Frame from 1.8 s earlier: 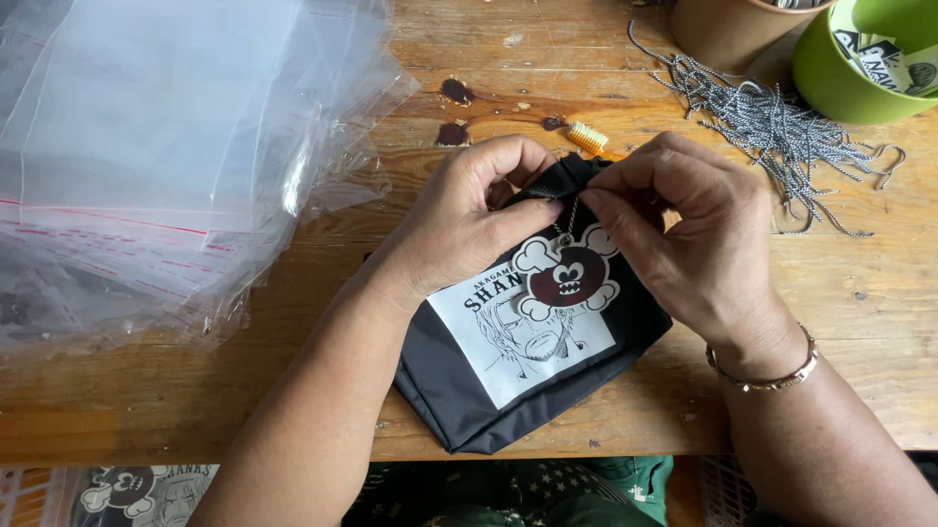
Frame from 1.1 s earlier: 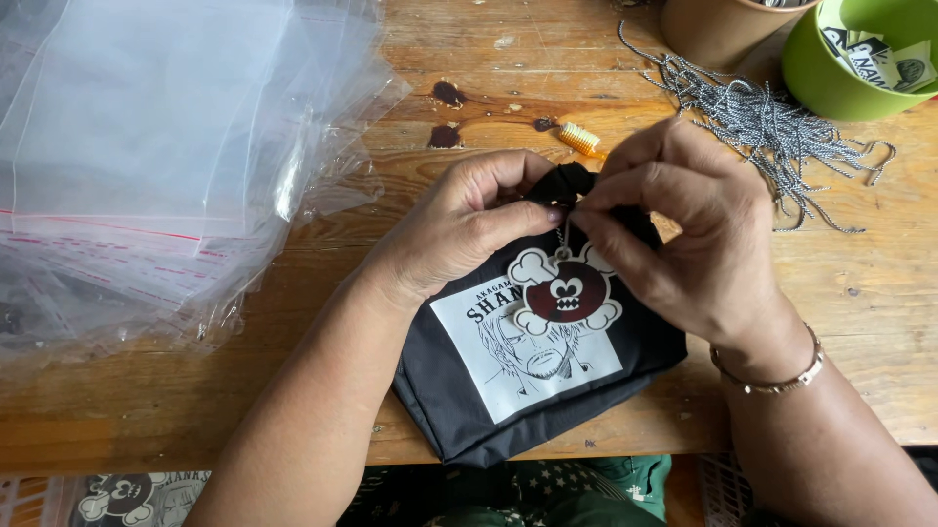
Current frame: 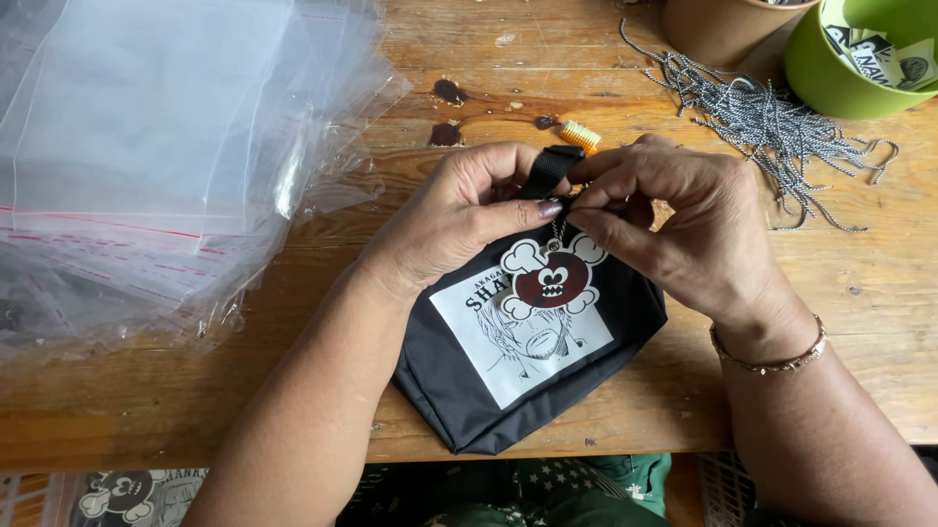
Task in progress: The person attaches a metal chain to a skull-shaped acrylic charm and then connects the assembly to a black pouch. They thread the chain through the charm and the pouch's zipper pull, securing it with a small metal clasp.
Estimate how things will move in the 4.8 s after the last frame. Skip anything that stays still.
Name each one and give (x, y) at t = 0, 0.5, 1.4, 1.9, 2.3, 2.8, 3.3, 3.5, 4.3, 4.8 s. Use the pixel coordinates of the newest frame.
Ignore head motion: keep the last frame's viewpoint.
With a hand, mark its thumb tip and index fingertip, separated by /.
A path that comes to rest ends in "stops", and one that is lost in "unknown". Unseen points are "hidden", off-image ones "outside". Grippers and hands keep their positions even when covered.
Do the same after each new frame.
black pouch with white printed patch: (525, 325) (526, 331) (534, 352) stops
skull-and-crossbones acrylic charm: (553, 280) (555, 281) (566, 250) (579, 270) (569, 277) (563, 276) (562, 271) (547, 280) (541, 260) (561, 276)
short metal ball chain: (561, 224) (565, 221) (573, 205) (594, 205) (592, 181) (584, 186) (593, 192) (588, 202) (573, 216) (580, 196)
left hand: (559, 211)/(568, 190) (564, 215)/(578, 185) (545, 194)/(541, 144) (601, 215)/(606, 208) (592, 206)/(593, 219) (592, 208)/(590, 219) (594, 215)/(583, 231) (588, 224)/(566, 244) (564, 244)/(578, 235) (577, 230)/(574, 230)
right hand: (574, 216)/(579, 218) (577, 208)/(593, 211) (584, 203)/(601, 198) (597, 184)/(614, 175) (627, 161)/(628, 137) (590, 175)/(619, 199) (593, 159)/(624, 179) (596, 206)/(566, 183) (597, 190)/(605, 194) (604, 173)/(610, 177)

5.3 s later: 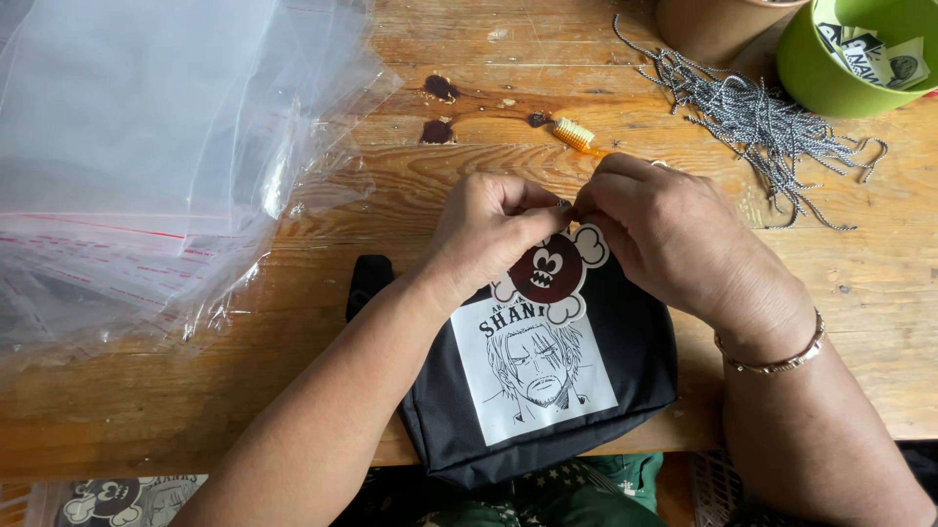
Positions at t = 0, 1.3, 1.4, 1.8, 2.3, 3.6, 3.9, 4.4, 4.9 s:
black pouch with white printed patch: (533, 357) (533, 357) (533, 357) (533, 357) (533, 357) (526, 359) (518, 358) (517, 327) (518, 318)
skull-and-crossbones acrylic charm: (547, 268) (560, 257) (550, 248) (532, 281) (515, 289) (505, 314) (499, 317) (498, 290) (506, 266)
short metal ball chain: (569, 209) (575, 177) (579, 172) (558, 219) (553, 226) (535, 226) (522, 231) (492, 207) (493, 186)
left hand: (572, 218)/(562, 235) (564, 198)/(564, 214) (557, 187)/(551, 198) (554, 189)/(550, 196) (531, 228)/(543, 225) (557, 270)/(549, 232) (551, 262)/(541, 258) (522, 215)/(535, 209) (520, 201)/(516, 193)
right hand: (599, 215)/(587, 216) (579, 189)/(587, 191) (586, 188)/(594, 192) (553, 206)/(558, 213) (562, 226)/(567, 228) (581, 271)/(554, 247) (570, 266)/(566, 250) (554, 233)/(540, 230) (518, 219)/(527, 212)

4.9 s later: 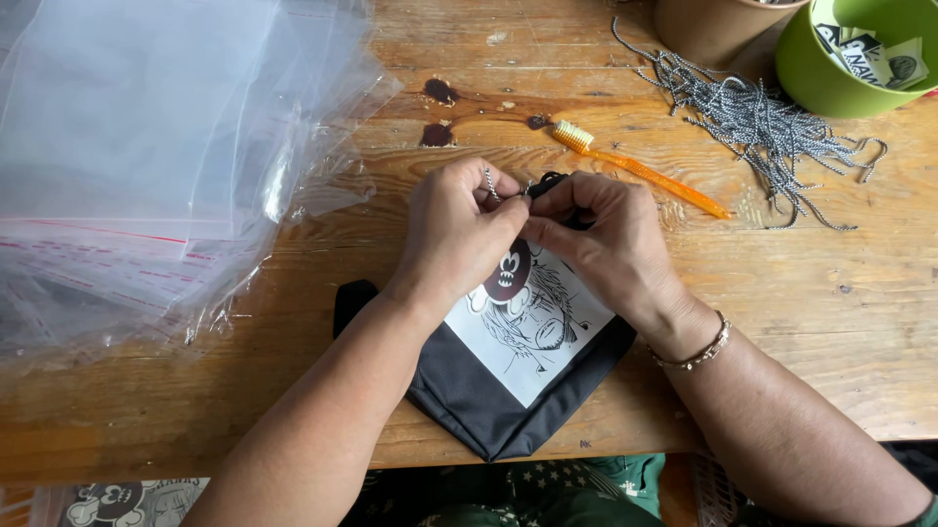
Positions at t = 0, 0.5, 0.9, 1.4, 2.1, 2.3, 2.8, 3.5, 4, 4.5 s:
black pouch with white printed patch: (517, 319) (519, 319) (528, 323) (533, 332) (538, 339) (545, 345) (551, 347) (563, 325) (579, 330) (593, 336)
skull-and-crossbones acrylic charm: (506, 268) (516, 264) (528, 271) (532, 285) (550, 323) (563, 330) (578, 333) (585, 284) (598, 291) (608, 294)
short metal ball chain: (492, 187) (525, 198) (509, 207) (527, 206) (542, 282) (560, 292) (579, 291) (544, 194) (542, 201) (544, 209)
left hand: (520, 203)/(515, 195) (521, 198)/(528, 193) (499, 227)/(514, 197) (500, 222)/(514, 211) (535, 225)/(529, 230) (545, 228)/(536, 224) (535, 229)/(534, 215) (531, 188)/(533, 183) (535, 201)/(533, 202) (540, 202)/(536, 209)
right hand: (518, 220)/(527, 213) (536, 218)/(541, 219) (535, 223)/(544, 220) (532, 224)/(538, 208) (550, 275)/(538, 275) (571, 281)/(559, 284) (587, 289)/(576, 290) (550, 197)/(551, 195) (553, 207)/(550, 201) (552, 219)/(552, 218)

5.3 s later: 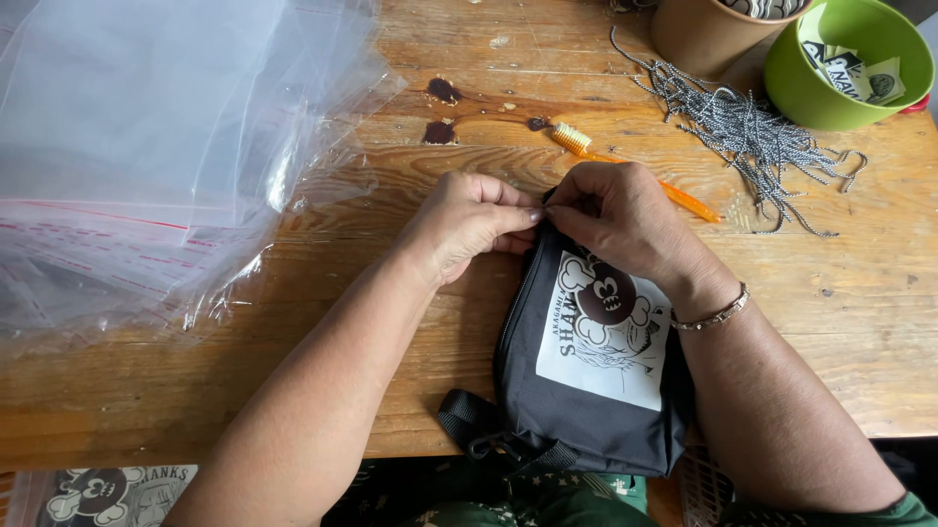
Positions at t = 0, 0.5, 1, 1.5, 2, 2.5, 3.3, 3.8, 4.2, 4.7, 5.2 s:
skull-and-crossbones acrylic charm: (605, 294) (608, 293) (607, 292) (606, 290) (607, 288) (608, 288) (606, 289) (610, 290) (585, 281) (567, 262) (554, 228)
short metal ball chain: (545, 214) (551, 214) (556, 224) (544, 218) (543, 219) (543, 218) (557, 232) (561, 234) (550, 222) (539, 216) (521, 170)
left hand: (544, 217)/(541, 209) (548, 214)/(546, 214) (544, 220)/(540, 213) (540, 219)/(544, 209) (542, 220)/(539, 206) (540, 218)/(539, 201) (517, 207)/(527, 181) (526, 211)/(543, 191) (520, 212)/(539, 193) (524, 187)/(529, 161) (511, 152)/(518, 125)
right hand: (553, 214)/(556, 214) (552, 216)/(551, 215) (556, 224)/(558, 223) (550, 221)/(557, 222) (549, 220)/(553, 217) (546, 223)/(550, 210) (646, 186)/(644, 184) (621, 288)/(618, 257) (572, 243)/(574, 243) (566, 223)/(544, 222) (525, 139)/(525, 127)

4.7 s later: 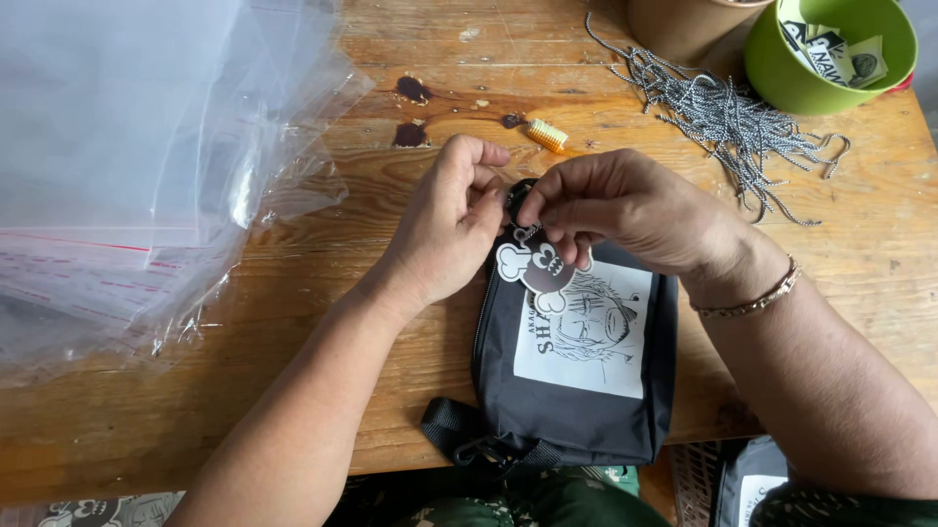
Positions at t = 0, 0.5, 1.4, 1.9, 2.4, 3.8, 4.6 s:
black pouch with white printed patch: (575, 325) (573, 325) (542, 294) (539, 292) stops
skull-and-crossbones acrylic charm: (545, 266) (534, 228) (511, 201) (511, 198) stops
short metal ball chain: (516, 220) (497, 170) (464, 131) (465, 115) (468, 147) hidden (469, 148)
left hand: (499, 190)/(504, 163) (486, 152)/(493, 122) (466, 134)/(471, 131) (453, 134)/(457, 115) (458, 135)/(461, 108) (465, 138)/(480, 137) (473, 133)/(476, 136)
right hand: (544, 227)/(520, 226) (499, 139)/(499, 125) (481, 130)/(461, 119) (477, 135)/(476, 138) (463, 158)/(461, 156) (484, 142)/(468, 136) (479, 138)/(472, 130)

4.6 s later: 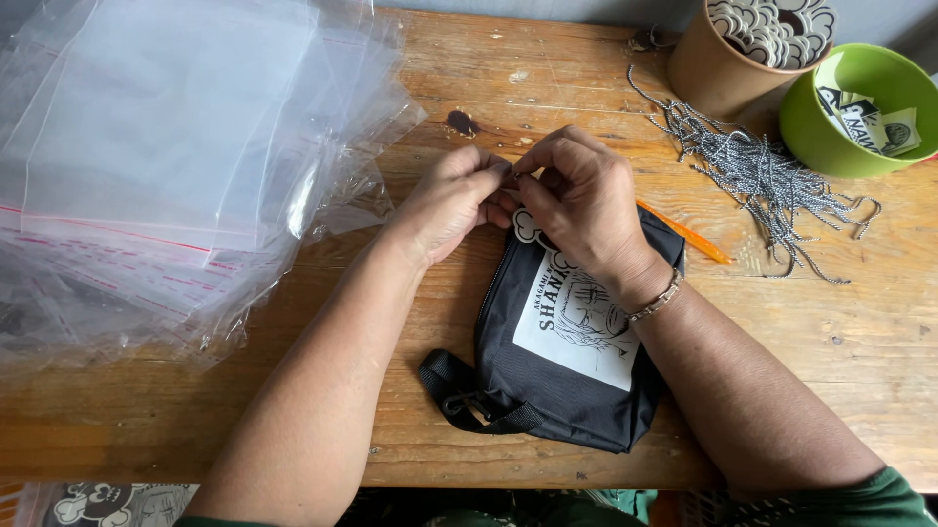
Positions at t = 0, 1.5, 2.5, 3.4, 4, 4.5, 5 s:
short metal ball chain: (511, 181) (526, 166) (523, 180) (517, 161) (520, 172) stops

